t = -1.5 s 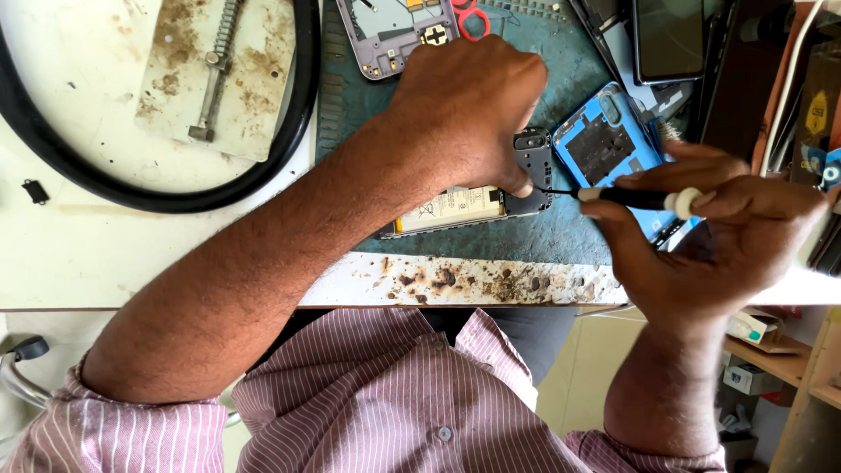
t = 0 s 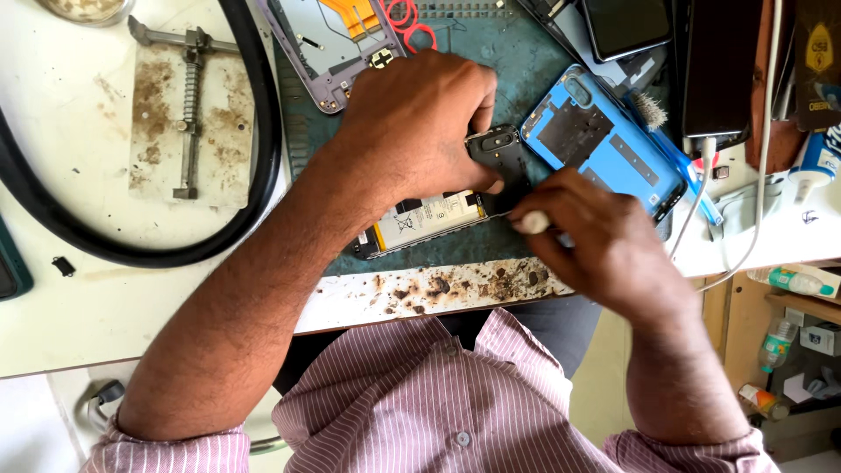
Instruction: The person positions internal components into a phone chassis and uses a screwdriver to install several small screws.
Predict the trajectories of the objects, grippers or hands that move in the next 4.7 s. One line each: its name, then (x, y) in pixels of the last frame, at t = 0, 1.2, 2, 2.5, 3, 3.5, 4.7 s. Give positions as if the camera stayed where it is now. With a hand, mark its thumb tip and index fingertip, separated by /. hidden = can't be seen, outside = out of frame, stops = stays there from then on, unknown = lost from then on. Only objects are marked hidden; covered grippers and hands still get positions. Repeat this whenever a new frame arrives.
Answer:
black precision screwdriver with a white cap: (539, 222) (617, 202) (561, 242) (549, 224) (554, 227) (555, 223) (596, 196)
right hand: (533, 228)/(527, 213) (619, 195)/(688, 185) (543, 241)/(620, 234) (530, 230)/(610, 219) (535, 230)/(613, 222) (525, 227)/(616, 209) (584, 199)/(579, 186)

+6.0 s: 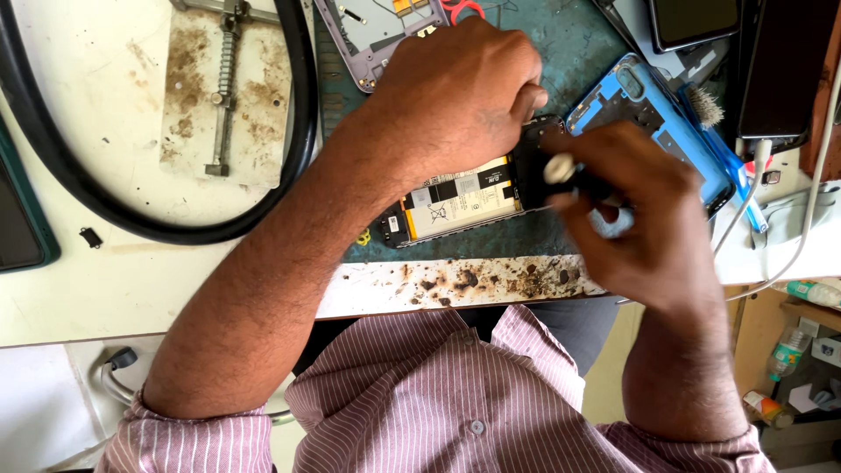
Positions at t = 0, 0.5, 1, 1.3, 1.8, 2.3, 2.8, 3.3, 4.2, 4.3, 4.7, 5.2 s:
black precision screwdriver with a white cap: (568, 175) (645, 171) (603, 202) (606, 182) (596, 180) (595, 176) (706, 145) (652, 149) (561, 168) (587, 133) (634, 124) (608, 141)
left hand: (537, 99)/(509, 97) (522, 165)/(510, 117) (521, 164)/(508, 117) (520, 163)/(506, 118) (521, 162)/(506, 117) (520, 163)/(507, 119) (513, 150)/(501, 121) (518, 105)/(512, 107) (498, 108)/(516, 97) (503, 104)/(516, 95) (516, 132)/(512, 117) (511, 136)/(509, 125)
right hand: (564, 196)/(561, 156) (631, 166)/(724, 168) (563, 222)/(660, 193) (558, 186)/(673, 170) (556, 193)/(662, 167) (569, 184)/(661, 163) (671, 134)/(682, 116) (618, 141)/(607, 145) (541, 163)/(530, 129) (583, 155)/(573, 102) (623, 124)/(630, 91) (594, 162)/(632, 105)

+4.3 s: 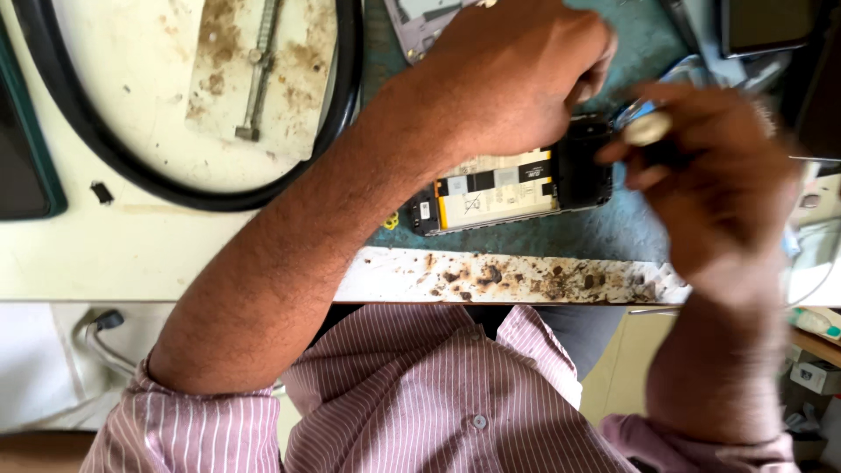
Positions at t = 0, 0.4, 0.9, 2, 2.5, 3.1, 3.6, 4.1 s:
black precision screwdriver with a white cap: (650, 135) (704, 131) (678, 146) (658, 163) (660, 169) (648, 172) (649, 157) (670, 147)
left hand: (555, 96)/(572, 88) (567, 127)/(567, 111) (561, 131)/(562, 119) (556, 125)/(556, 116) (550, 119)/(554, 113) (554, 126)/(551, 118) (565, 131)/(560, 115) (564, 136)/(560, 117)
right hand: (641, 159)/(641, 101) (691, 130)/(704, 96) (655, 166)/(717, 109) (615, 213)/(681, 138) (611, 197)/(692, 141) (616, 198)/(683, 163) (611, 181)/(707, 164) (637, 166)/(763, 135)

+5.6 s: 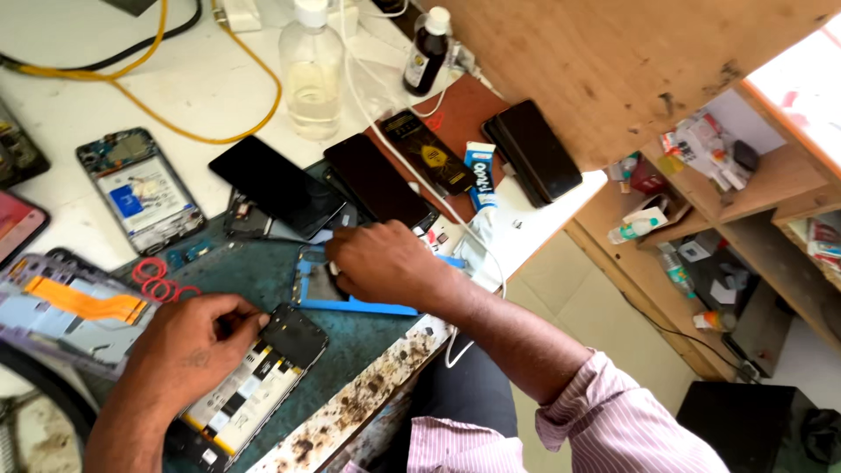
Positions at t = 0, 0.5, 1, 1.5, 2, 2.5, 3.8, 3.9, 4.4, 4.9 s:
black precision screwdriver with a white cap: (336, 271) (325, 290) (312, 312) (298, 311) (303, 293) (301, 282) (277, 332) (286, 321) (280, 308) (275, 310)
left hand: (264, 321)/(255, 322) (273, 323)/(264, 324) (253, 335)/(270, 323) (271, 361)/(265, 329) (270, 359)/(268, 315) (266, 361)/(269, 319) (267, 363)/(271, 325) stops
right hand: (347, 273)/(346, 263) (374, 274)/(348, 259) (310, 315)/(295, 305) (300, 319)/(283, 313) (313, 295)/(269, 282) (291, 290)/(319, 265) (274, 330)/(296, 322) (274, 327)/(304, 307) (288, 315)/(303, 288) (275, 326)/(279, 301)

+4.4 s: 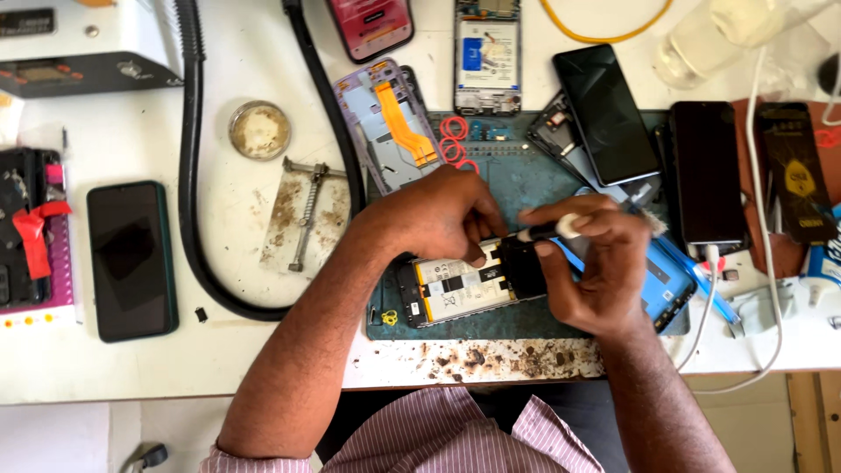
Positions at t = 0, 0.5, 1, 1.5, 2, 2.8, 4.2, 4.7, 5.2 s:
black precision screwdriver with a white cap: (541, 231) (544, 230) (545, 213) (550, 229) (688, 138) (621, 255) (574, 300) (646, 263) (625, 251)
right hand: (535, 240)/(587, 228) (525, 242)/(566, 226) (530, 236)/(560, 198) (526, 252)/(570, 218) (664, 171)/(701, 135) (620, 263)/(609, 246) (569, 302)/(556, 291) (633, 271)/(674, 242) (614, 255)/(661, 233)

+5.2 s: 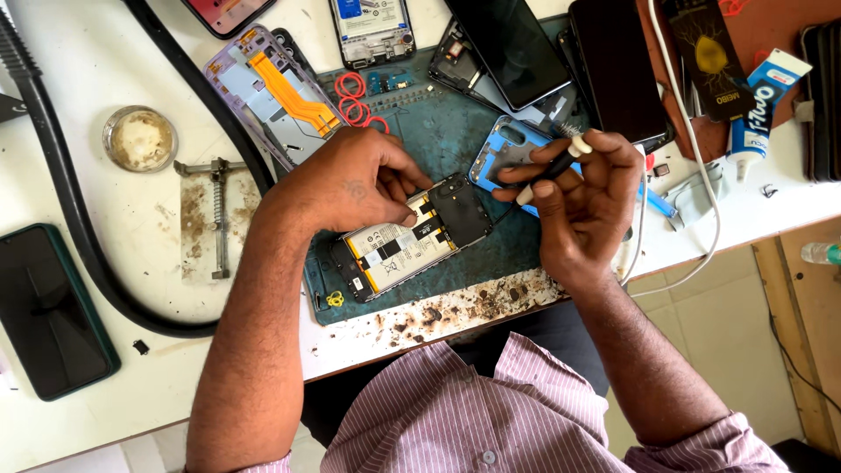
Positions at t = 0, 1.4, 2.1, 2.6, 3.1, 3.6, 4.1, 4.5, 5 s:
black precision screwdriver with a white cap: (552, 171) (532, 225) (534, 220) (630, 147) (552, 164) (504, 189) (468, 170) (509, 172) (499, 196)
right hand: (542, 178)/(582, 142) (512, 237)/(565, 214) (516, 235)/(573, 205) (576, 178)/(603, 139) (528, 167)/(536, 156) (500, 196)/(486, 181) (460, 185)/(452, 172) (489, 185)/(490, 178) (488, 206)/(473, 195)

